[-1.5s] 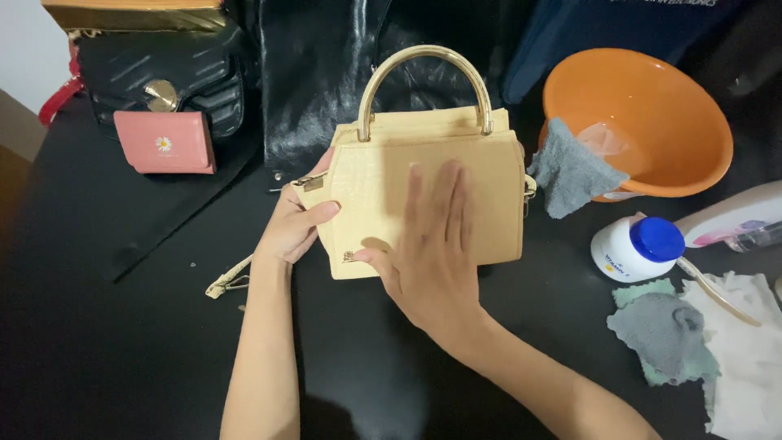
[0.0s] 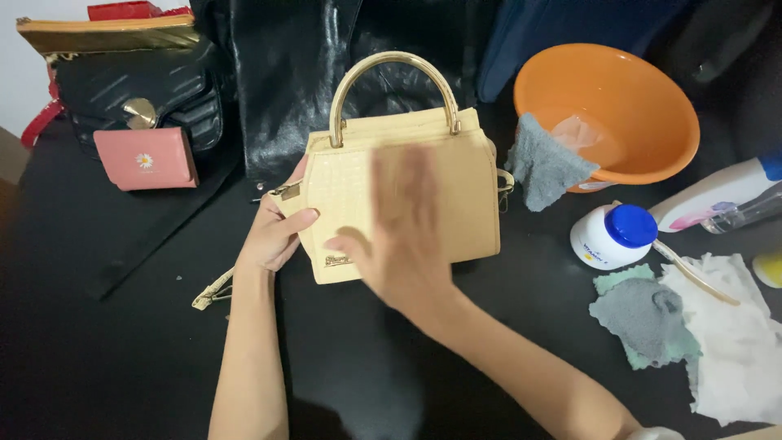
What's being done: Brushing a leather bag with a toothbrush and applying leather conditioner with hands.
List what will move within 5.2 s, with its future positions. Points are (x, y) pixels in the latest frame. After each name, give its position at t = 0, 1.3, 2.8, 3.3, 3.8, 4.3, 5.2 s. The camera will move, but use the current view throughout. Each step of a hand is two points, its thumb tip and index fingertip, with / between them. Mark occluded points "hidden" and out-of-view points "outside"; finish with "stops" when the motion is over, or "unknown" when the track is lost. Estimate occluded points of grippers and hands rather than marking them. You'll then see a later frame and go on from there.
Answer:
left hand: (317, 214)/(315, 155) (316, 210)/(315, 159) (311, 191)/(321, 170) (310, 182)/(318, 178) (308, 180)/(322, 171) (312, 183)/(324, 175) (301, 182)/(321, 175)
right hand: (329, 240)/(376, 157) (298, 266)/(297, 179) (367, 262)/(353, 195) (371, 329)/(339, 275) (340, 327)/(302, 304) (365, 320)/(327, 302) (334, 212)/(314, 157)

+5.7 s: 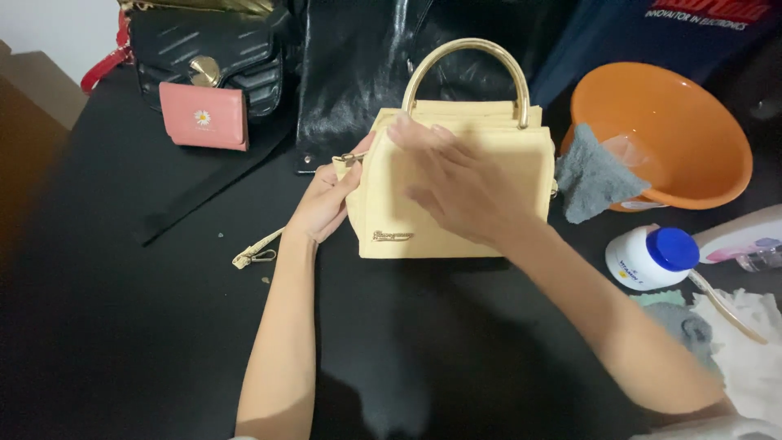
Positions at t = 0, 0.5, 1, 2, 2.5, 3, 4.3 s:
left hand: (369, 155)/(384, 163) (367, 150)/(382, 159) (366, 144)/(383, 152) stops
right hand: (404, 200)/(391, 153) (377, 194)/(376, 141) (381, 206)/(385, 134) (384, 200)/(390, 129) (388, 208)/(387, 131) (422, 220)/(410, 164) (424, 257)/(407, 220)

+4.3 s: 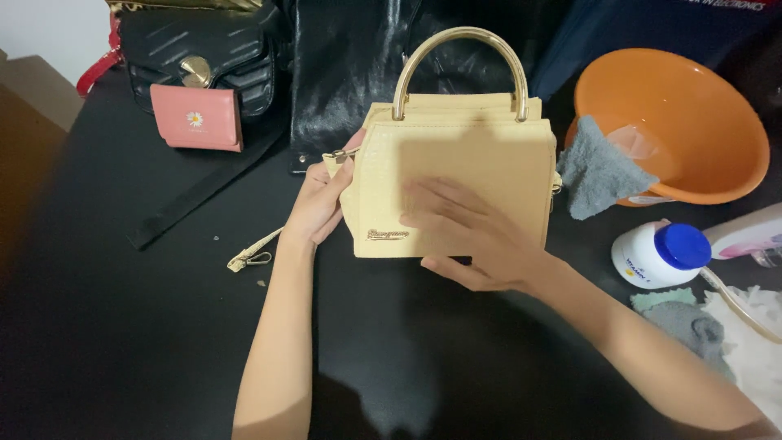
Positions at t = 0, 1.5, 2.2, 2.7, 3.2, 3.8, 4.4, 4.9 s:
left hand: (358, 147)/(372, 151) (359, 150)/(375, 150) (359, 150)/(377, 155) (359, 152)/(381, 158) (363, 147)/(379, 151) (366, 162)/(380, 168) (361, 154)/(378, 162) (359, 141)/(378, 151)
right hand: (419, 260)/(402, 221) (421, 198)/(411, 137) (392, 286)/(369, 246) (360, 251)/(354, 189) (367, 219)/(380, 148) (410, 282)/(378, 236) (435, 276)/(415, 240) (432, 276)/(401, 252)

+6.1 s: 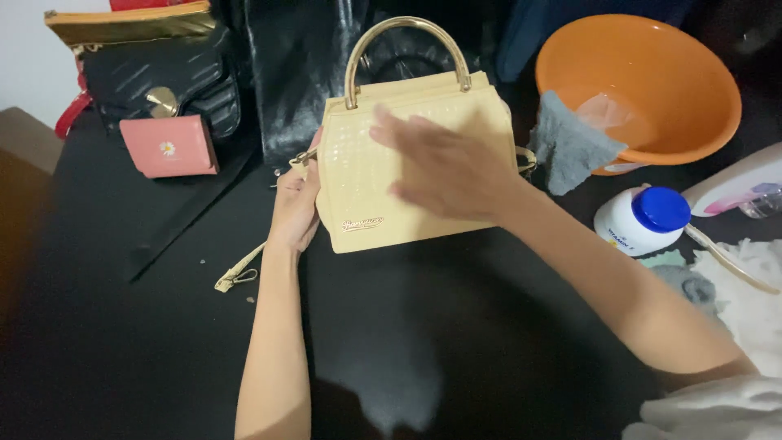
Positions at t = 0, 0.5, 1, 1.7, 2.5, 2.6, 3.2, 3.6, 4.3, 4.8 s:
left hand: (317, 161)/(332, 136) (317, 165)/(334, 137) (316, 165)/(342, 149) (316, 168)/(337, 140) (316, 158)/(338, 147) (317, 157)/(340, 146) (318, 161)/(337, 143) (318, 158)/(339, 147) (322, 160)/(334, 135) (357, 189)/(341, 151)
right hand: (393, 192)/(380, 127) (420, 209)/(396, 158) (419, 244)/(395, 198) (417, 256)/(389, 218) (416, 265)/(388, 226) (412, 261)/(385, 223) (408, 236)/(387, 185) (417, 245)/(392, 203) (380, 267)/(366, 192) (400, 253)/(384, 188)

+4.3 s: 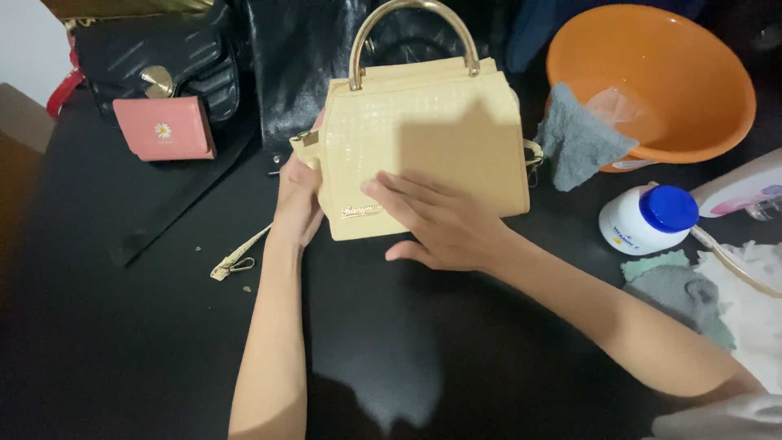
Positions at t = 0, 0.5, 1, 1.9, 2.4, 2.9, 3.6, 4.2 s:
left hand: (324, 147)/(336, 121) (359, 178)/(343, 138) (359, 175)/(345, 143) (354, 166)/(343, 143) (353, 165)/(340, 145) (352, 167)/(341, 143) (353, 170)/(341, 146) (357, 173)/(344, 149)
right hand: (381, 258)/(369, 181) (402, 244)/(387, 177) (419, 206)/(395, 157) (361, 270)/(322, 266) (442, 269)/(410, 240) (354, 272)/(328, 226) (345, 279)/(308, 253) (437, 250)/(412, 203)

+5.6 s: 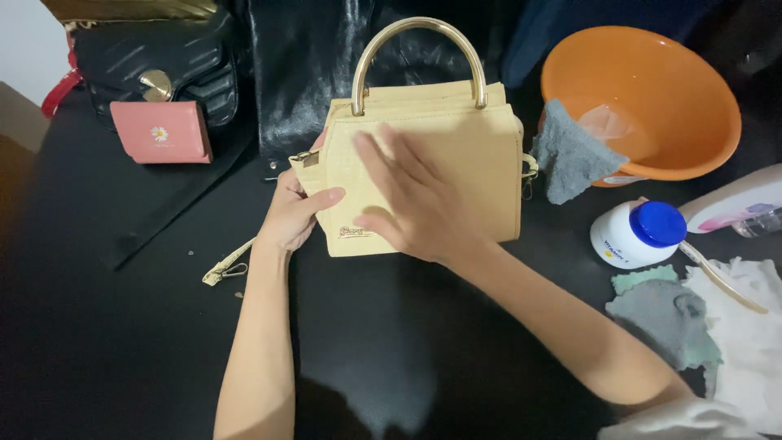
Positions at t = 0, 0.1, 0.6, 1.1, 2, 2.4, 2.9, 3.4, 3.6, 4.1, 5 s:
left hand: (354, 185)/(346, 157) (353, 188)/(346, 158) (357, 188)/(348, 157) (353, 185)/(345, 155) (355, 186)/(344, 158) (350, 190)/(343, 164) (355, 190)/(347, 162) (358, 188)/(348, 156) (359, 190)/(349, 158) (352, 189)/(344, 158) (344, 187)/(337, 142)
right hand: (348, 219)/(356, 141) (332, 209)/(340, 130) (374, 192)/(434, 119) (344, 207)/(395, 133) (390, 189)/(454, 111) (288, 218)/(299, 139) (403, 199)/(436, 131) (445, 199)/(497, 134) (430, 214)/(468, 139) (352, 222)/(382, 146) (319, 246)/(332, 160)

